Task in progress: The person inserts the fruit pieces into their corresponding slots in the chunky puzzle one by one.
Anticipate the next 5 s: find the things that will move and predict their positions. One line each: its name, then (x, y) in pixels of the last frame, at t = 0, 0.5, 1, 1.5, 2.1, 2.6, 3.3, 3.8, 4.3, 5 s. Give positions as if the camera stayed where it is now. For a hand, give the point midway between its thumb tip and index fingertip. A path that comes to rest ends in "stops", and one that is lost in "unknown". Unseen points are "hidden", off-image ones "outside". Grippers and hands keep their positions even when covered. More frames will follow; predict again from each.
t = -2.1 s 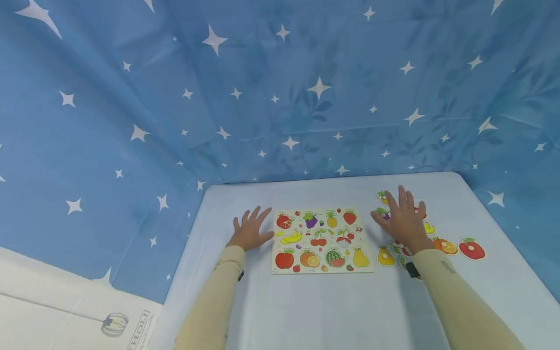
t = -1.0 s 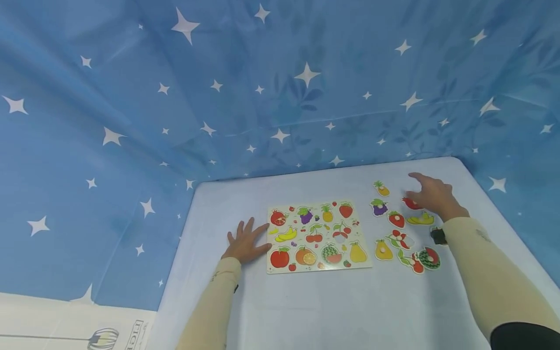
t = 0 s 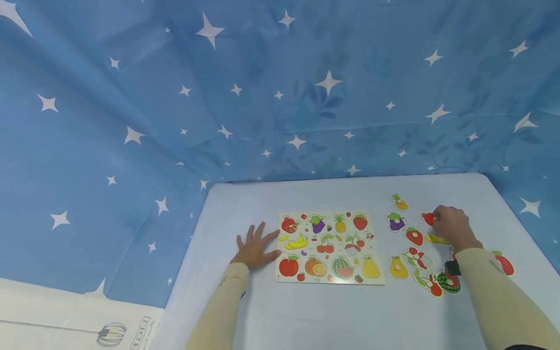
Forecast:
red pomegranate puzzle piece: (427, 215) (419, 211) (372, 206) (329, 208) (290, 225) stops

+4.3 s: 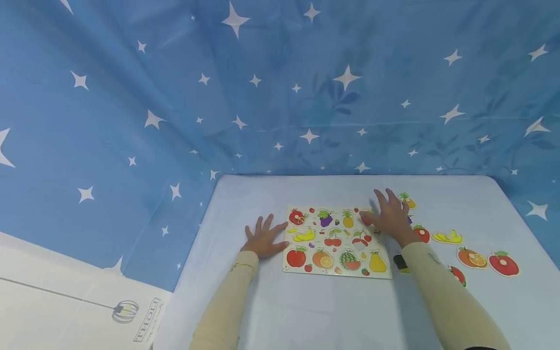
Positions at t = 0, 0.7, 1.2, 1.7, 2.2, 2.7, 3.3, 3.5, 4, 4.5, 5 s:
purple grapes puzzle piece: (409, 220) (409, 220) (401, 217) (391, 213) (361, 211) (333, 215) (322, 217) stops
right hand: (373, 203) (403, 212) (408, 215) (399, 206) (368, 204) (337, 208) (325, 212) (325, 213) (322, 209) (367, 198) (404, 195)

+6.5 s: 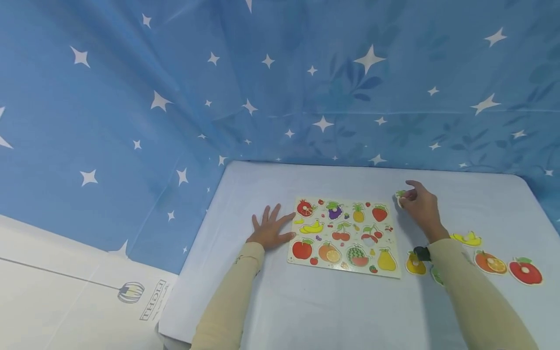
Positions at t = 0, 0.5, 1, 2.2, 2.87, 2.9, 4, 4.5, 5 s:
pineapple puzzle piece: (403, 198) (376, 208) (357, 213) stops
strawberry puzzle piece: (436, 234) (436, 234) (436, 234) (436, 234) (436, 234) (436, 234) (425, 228) (398, 217) (381, 213)
right hand: (410, 191) (383, 196) (362, 202) (370, 203) (433, 218) (435, 218) (431, 220) (405, 209) (388, 204)

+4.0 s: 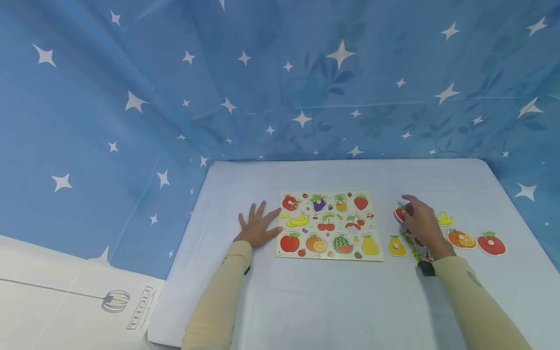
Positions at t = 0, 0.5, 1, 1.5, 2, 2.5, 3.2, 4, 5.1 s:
strawberry puzzle piece: (402, 214) (377, 205) (361, 202) stops
yellow banana puzzle piece: (444, 219) (444, 219) (444, 219) (444, 219) (444, 219) (444, 219) (444, 219) (434, 217) (405, 211)
right hand: (406, 205) (383, 197) (367, 194) (363, 194) (360, 194) (388, 195) (436, 204) (446, 211) (417, 205)

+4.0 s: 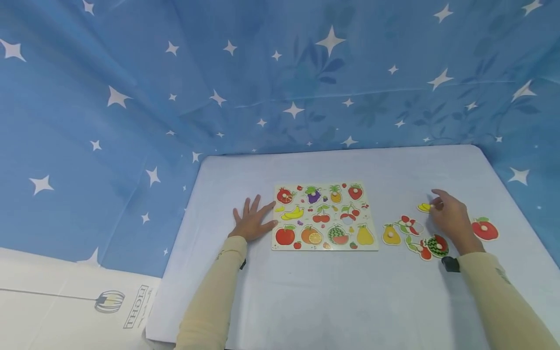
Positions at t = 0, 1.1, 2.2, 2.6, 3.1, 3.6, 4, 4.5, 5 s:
yellow banana puzzle piece: (427, 207) (398, 201) (349, 200) (327, 203) (300, 208) (287, 213) (287, 214) (292, 212) (292, 212)
right hand: (438, 201) (410, 195) (359, 199) (337, 202) (310, 207) (294, 213) (291, 213) (290, 205) (314, 200)

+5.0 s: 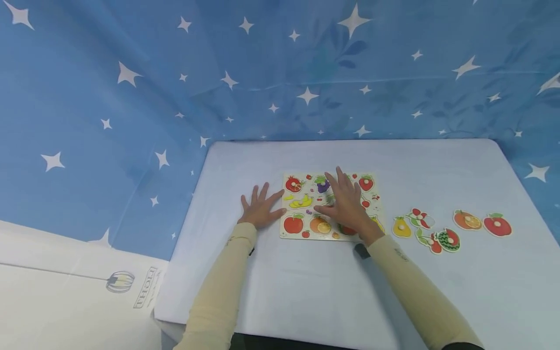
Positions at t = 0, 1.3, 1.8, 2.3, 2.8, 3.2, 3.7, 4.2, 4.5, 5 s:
cherries puzzle piece with green leaves: (430, 241) (430, 241) (430, 241) (431, 239) (429, 238) (423, 232) (389, 221) (361, 213) (348, 208) (330, 204)
right hand: (324, 191) (418, 201) (435, 226) (433, 238) (431, 236) (427, 229) (393, 216) (364, 208) (350, 201) (335, 196)

